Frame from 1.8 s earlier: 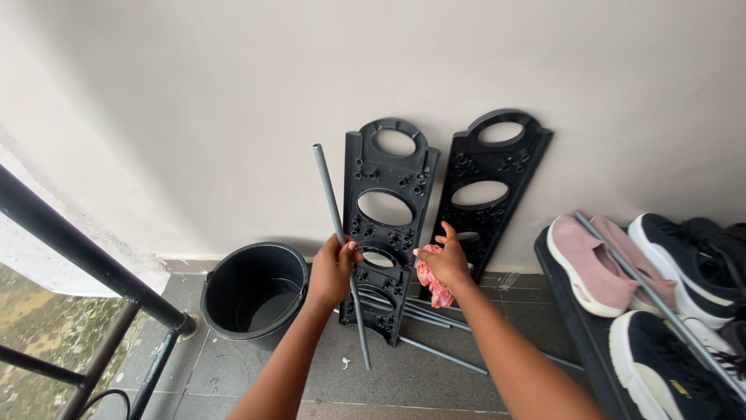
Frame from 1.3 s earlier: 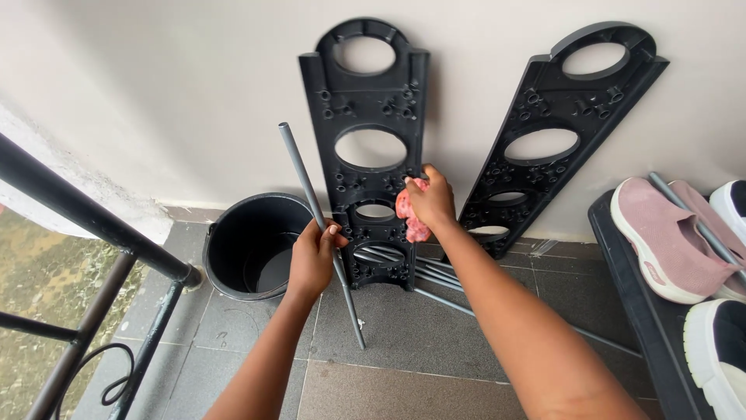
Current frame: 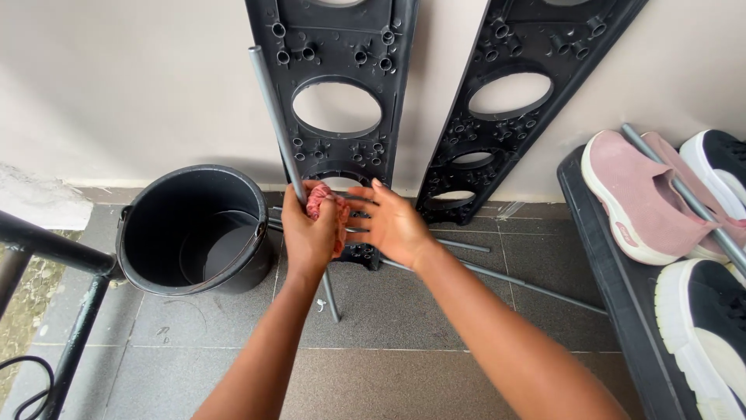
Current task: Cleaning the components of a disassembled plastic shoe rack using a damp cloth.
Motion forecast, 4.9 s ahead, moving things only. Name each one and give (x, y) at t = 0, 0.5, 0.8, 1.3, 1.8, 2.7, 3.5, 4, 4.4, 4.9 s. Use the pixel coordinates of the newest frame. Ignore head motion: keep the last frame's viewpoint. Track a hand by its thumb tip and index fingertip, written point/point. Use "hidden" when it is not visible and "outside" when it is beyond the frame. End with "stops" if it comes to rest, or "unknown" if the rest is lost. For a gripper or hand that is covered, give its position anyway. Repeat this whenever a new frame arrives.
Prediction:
pink-orange cloth: (326, 208) (350, 194) (353, 205) (363, 200) (358, 199) (367, 208) (378, 216) (391, 208) (370, 203) (365, 205)
gray rod: (298, 192) (319, 164) (320, 170) (337, 166) (330, 160) (340, 166) (360, 180) (380, 177) (356, 167) (347, 170)
bundle of gray rods: (449, 254) (449, 254) (392, 249) (392, 271) (433, 262) (508, 167) hidden (434, 193) (414, 184) (376, 181)
left hand: (329, 195)/(322, 188) (356, 185)/(344, 176) (355, 194)/(344, 185) (367, 190)/(356, 182) (361, 188)/(350, 181) (369, 191)/(359, 185) (411, 205)/(378, 195) (421, 205)/(390, 185) (395, 200)/(387, 191) (388, 199)/(378, 189)
right hand: (378, 180)/(351, 192) (408, 260)/(405, 241) (417, 280)/(400, 247) (416, 288)/(418, 268) (450, 270)/(459, 258) (505, 209)/(506, 217) (408, 216)/(403, 230) (370, 235)/(390, 213) (370, 238)/(392, 206) (412, 229)/(415, 219)

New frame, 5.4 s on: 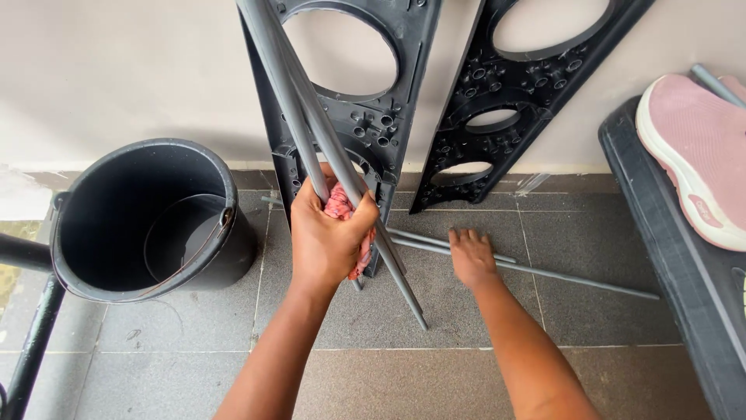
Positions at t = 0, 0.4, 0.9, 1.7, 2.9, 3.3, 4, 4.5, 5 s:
pink-orange cloth: (343, 208) (354, 194) (366, 211) (375, 238) (390, 230) (392, 227) (415, 281) (396, 267) (388, 248)
gray rod: (310, 163) (321, 139) (337, 163) (355, 170) (377, 182) (383, 172) (400, 207) (373, 191) (349, 183)
bundle of gray rods: (338, 163) (351, 144) (350, 137) (355, 135) (389, 164) (385, 151) (435, 160) (512, 128) (485, 98)
left hand: (374, 193)/(360, 187) (387, 185)/(372, 181) (397, 196)/(385, 191) (407, 213)/(392, 208) (424, 210)/(404, 207) (427, 209)/(408, 209) (456, 246)/(437, 231) (422, 227)/(413, 221) (406, 203)/(402, 207)
right hand: (463, 253)/(454, 228) (479, 279)/(473, 257) (544, 251)/(551, 255) (616, 152)/(617, 193) (462, 214)/(464, 230) (480, 100)/(472, 131) (417, 214)/(393, 185) (430, 137)/(432, 135) (424, 81)/(433, 71)

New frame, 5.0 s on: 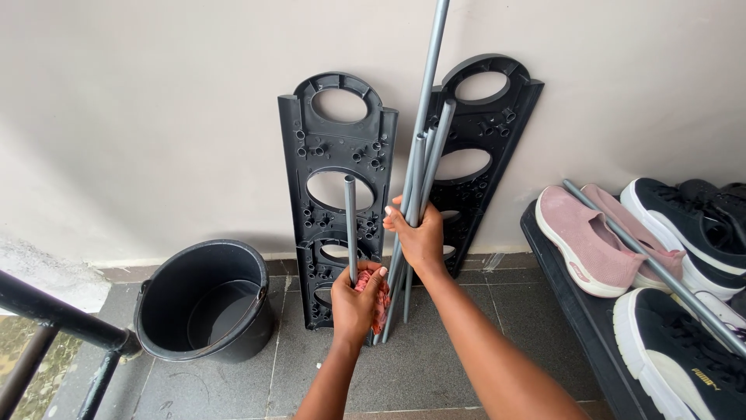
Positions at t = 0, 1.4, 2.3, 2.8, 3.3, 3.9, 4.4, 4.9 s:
pink-orange cloth: (375, 294) (374, 299) (372, 296) (378, 274) (371, 283) (405, 282) (416, 266) (400, 256)
gray rod: (353, 259) (350, 260) (345, 260) (355, 239) (342, 249) (375, 249) (414, 226) (403, 227)
bundle of gray rods: (411, 222) (412, 207) (410, 200) (411, 197) stops
left hand: (384, 269)/(382, 271) (383, 271)/(381, 275) (378, 270)/(376, 272) (378, 250)/(369, 232) (367, 251)/(366, 250) (384, 237)/(384, 239) (418, 243)/(405, 223) (403, 253)/(396, 233)
right hand: (390, 207)/(395, 201) (395, 188)/(407, 186) (398, 183)/(425, 177) (396, 185)/(427, 179) (410, 194)/(434, 192) (396, 278)/(394, 267) (403, 268)/(406, 267) (396, 257)/(397, 259)

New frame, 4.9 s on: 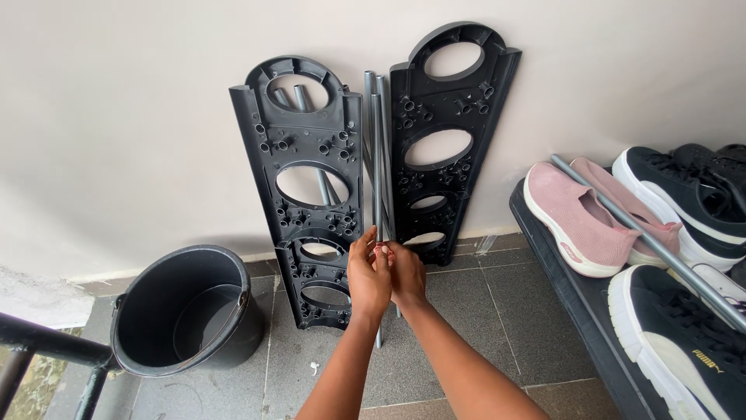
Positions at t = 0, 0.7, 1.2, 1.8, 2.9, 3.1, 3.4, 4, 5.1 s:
pink-orange cloth: (382, 251) (403, 256) hidden hidden outside outside (75, 401) (15, 178) outside
gray rod: (378, 222) (391, 214) (391, 214) (391, 214) hidden hidden hidden hidden hidden
gray rod: (643, 238) (643, 238) (643, 238) outside hidden hidden hidden hidden hidden
left hand: (384, 247)/(375, 227) (377, 263)/(369, 243) (443, 227)/(445, 209) (571, 209)/(578, 197) outside outside outside (164, 369)/(153, 335) outside
right hand: (378, 252)/(379, 254) (389, 257)/(408, 236) (583, 185)/(599, 168) (675, 232)/(676, 223) unknown

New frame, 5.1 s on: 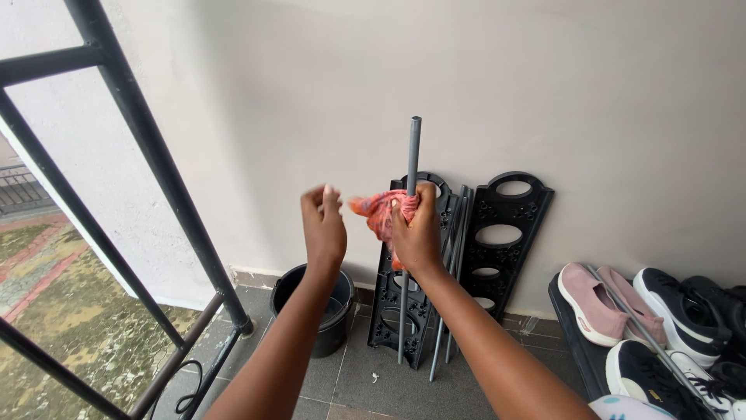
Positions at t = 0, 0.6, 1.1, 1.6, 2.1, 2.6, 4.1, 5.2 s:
pink-orange cloth: (385, 212) (388, 281) (401, 302) (415, 370) (462, 302) (480, 314) (640, 360) (520, 289)
gray rod: (408, 233) (344, 201) (376, 158) (310, 178) (420, 209) (485, 260) (487, 301) (487, 301)
long gray rod: (653, 344) (653, 344) (653, 344) (653, 344) (653, 344) (653, 344) (708, 365) (735, 293)
left hand: (342, 195)/(341, 195) (325, 152)/(338, 160) (400, 222)/(413, 222) (317, 162)/(327, 174) (416, 261)/(417, 264) (469, 310)/(470, 296) (535, 297)/(538, 288) (489, 203)/(488, 199)
right hand: (393, 201)/(406, 201) (378, 255)/(390, 272) (390, 239)/(392, 247) (403, 339)/(409, 349) (445, 253)/(445, 249) (468, 274)/(472, 283) (637, 323)/(642, 318) (501, 235)/(520, 238)

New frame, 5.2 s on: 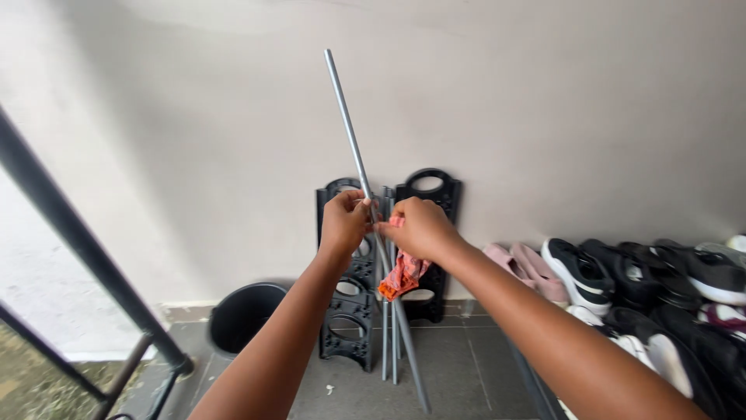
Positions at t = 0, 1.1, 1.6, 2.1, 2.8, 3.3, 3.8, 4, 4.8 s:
pink-orange cloth: (402, 271) (292, 226) (351, 306) (334, 282) (384, 263) (306, 264) (319, 291) (318, 295) (432, 241)
long gray rod: (378, 233) (260, 228) (221, 234) (260, 196) (186, 233) (302, 246) (296, 260) (295, 242) (250, 271)
left hand: (369, 198)/(370, 195) (281, 190)/(285, 183) (161, 168)/(181, 169) (295, 210)/(309, 218) (218, 228)/(212, 225) (298, 244)/(294, 250) (304, 253)/(300, 254) (292, 249)/(294, 250) (286, 269)/(281, 264)
right hand: (378, 225)/(397, 225) (275, 211)/(281, 223) (340, 288)/(347, 292) (324, 267)/(329, 279) (383, 261)/(397, 252) (311, 249)/(302, 225) (317, 216)/(310, 208) (301, 239)/(293, 229) (436, 233)/(441, 217)

